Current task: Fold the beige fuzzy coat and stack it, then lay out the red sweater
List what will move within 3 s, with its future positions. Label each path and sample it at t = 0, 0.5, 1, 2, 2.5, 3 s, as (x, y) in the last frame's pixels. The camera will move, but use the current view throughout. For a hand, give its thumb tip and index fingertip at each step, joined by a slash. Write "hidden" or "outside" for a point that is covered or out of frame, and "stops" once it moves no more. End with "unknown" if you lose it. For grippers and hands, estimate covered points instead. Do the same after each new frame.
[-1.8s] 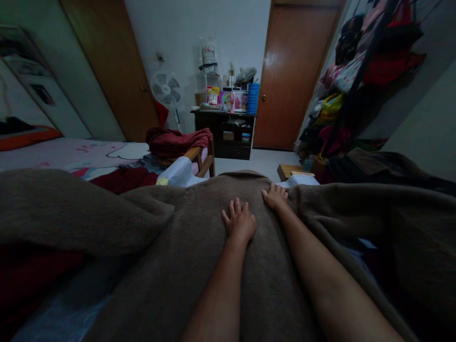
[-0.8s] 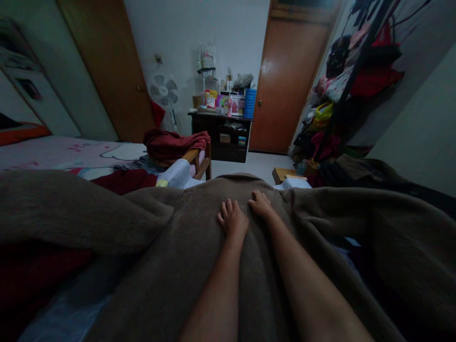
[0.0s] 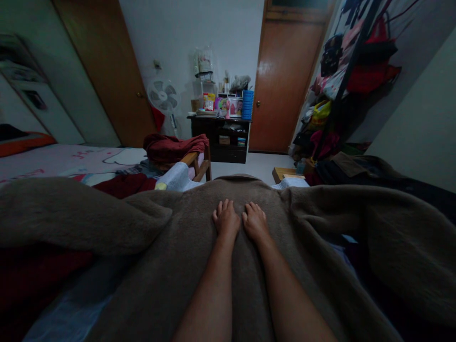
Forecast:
left hand: (232, 212)/(233, 202) (232, 211)/(234, 202) (233, 212)/(231, 201) (228, 200)/(224, 191) unknown
right hand: (244, 213)/(246, 205) (244, 214)/(244, 205) (243, 213)/(241, 205) (234, 215)/(241, 206) stops

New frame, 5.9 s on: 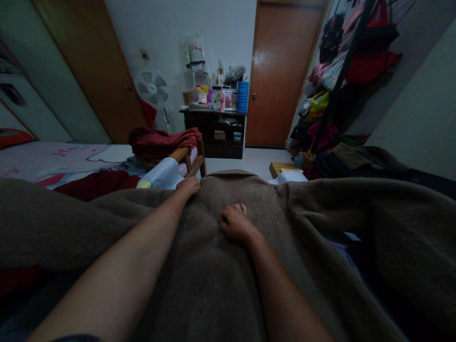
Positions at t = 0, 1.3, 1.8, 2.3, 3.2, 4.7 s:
beige fuzzy coat: (228, 251) (228, 250) (229, 249) (229, 248) (229, 247) (219, 260)
right hand: (223, 221)/(221, 225) (221, 224)/(221, 225) (222, 223)/(220, 225) (221, 221)/(220, 224) (221, 222)/(220, 223) (225, 217)/(227, 204)

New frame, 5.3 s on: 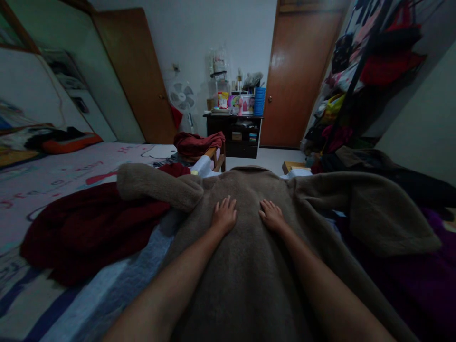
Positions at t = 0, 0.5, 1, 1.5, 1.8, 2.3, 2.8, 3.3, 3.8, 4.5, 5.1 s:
beige fuzzy coat: (246, 233) (250, 236) (253, 239) (254, 240) (253, 241) (256, 249) (257, 252) (257, 249) (257, 250) (254, 253) (251, 249)
left hand: (237, 210)/(236, 201) (247, 236)/(242, 220) (245, 238)/(239, 221) (260, 260)/(257, 240) (264, 274)/(258, 247) (275, 323)/(269, 282) outside/(272, 292) outside/(274, 295) outside/(271, 292) (256, 304)/(246, 268) (188, 243)/(191, 231)
right hand: (259, 211)/(261, 203) (267, 222)/(269, 212) (280, 235)/(285, 223) (268, 255)/(266, 238) (268, 270)/(269, 248) (274, 310)/(276, 275) (278, 314)/(278, 281) (281, 319)/(278, 286) (281, 314)/(278, 285) (270, 300)/(267, 273) (271, 301)/(267, 274)

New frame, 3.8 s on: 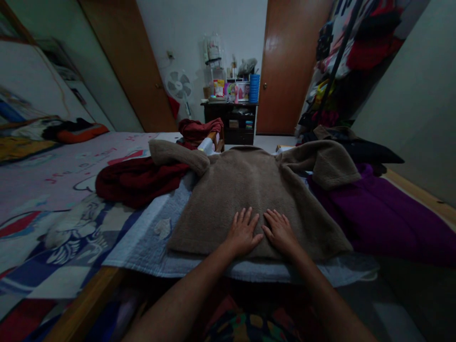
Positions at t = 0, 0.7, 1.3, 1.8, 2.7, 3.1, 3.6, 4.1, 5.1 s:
left hand: (263, 236)/(258, 215) (248, 220)/(243, 205) (202, 193)/(203, 188) (203, 186)/(204, 184) (253, 203)/(250, 194) (254, 213)/(252, 202) (253, 218)/(252, 206) (219, 207)/(218, 199) (195, 201)/(196, 193)
right hand: (264, 225)/(264, 214) (258, 220)/(257, 208) (258, 220)/(256, 209) (258, 220)/(256, 209) (258, 221)/(256, 209) (258, 221)/(256, 209) (258, 221)/(257, 210) (259, 221)/(257, 210) (290, 205)/(285, 195)

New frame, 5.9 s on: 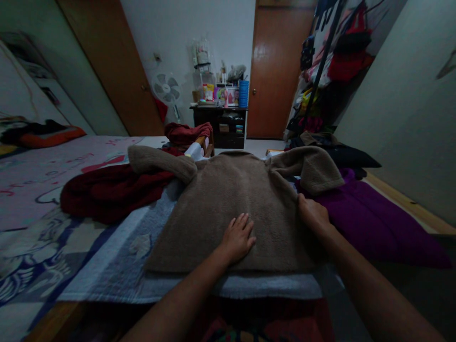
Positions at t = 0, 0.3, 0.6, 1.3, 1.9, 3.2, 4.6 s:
beige fuzzy coat: (234, 202) (234, 202) (234, 202) (234, 204) (236, 203) (236, 204) (224, 205)
left hand: (255, 238)/(255, 223) (255, 241)/(254, 224) (255, 242)/(253, 222) (257, 250)/(258, 228) (257, 250)/(257, 227) (241, 204)/(229, 198) (187, 154)/(186, 150)
right hand: (302, 204)/(299, 201) (272, 214)/(264, 208) (259, 227)/(252, 220) (315, 181)/(329, 169) (310, 172)/(312, 166) (253, 206)/(259, 200) (253, 232)/(247, 216)

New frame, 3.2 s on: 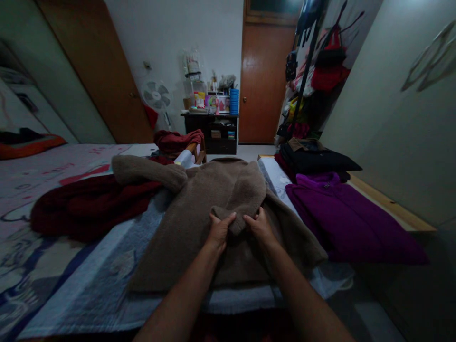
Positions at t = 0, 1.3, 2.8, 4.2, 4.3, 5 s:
beige fuzzy coat: (227, 212) (214, 214) stops
left hand: (232, 212)/(220, 207) (174, 164)/(174, 160) (243, 212)/(243, 203) (251, 206)/(255, 200) (252, 208)/(255, 202) (251, 226)/(248, 209)
right hand: (244, 214)/(250, 207) (244, 240)/(238, 224) (248, 240)/(245, 226) (257, 229)/(250, 223) (263, 220)/(255, 212) (255, 208)/(253, 205)

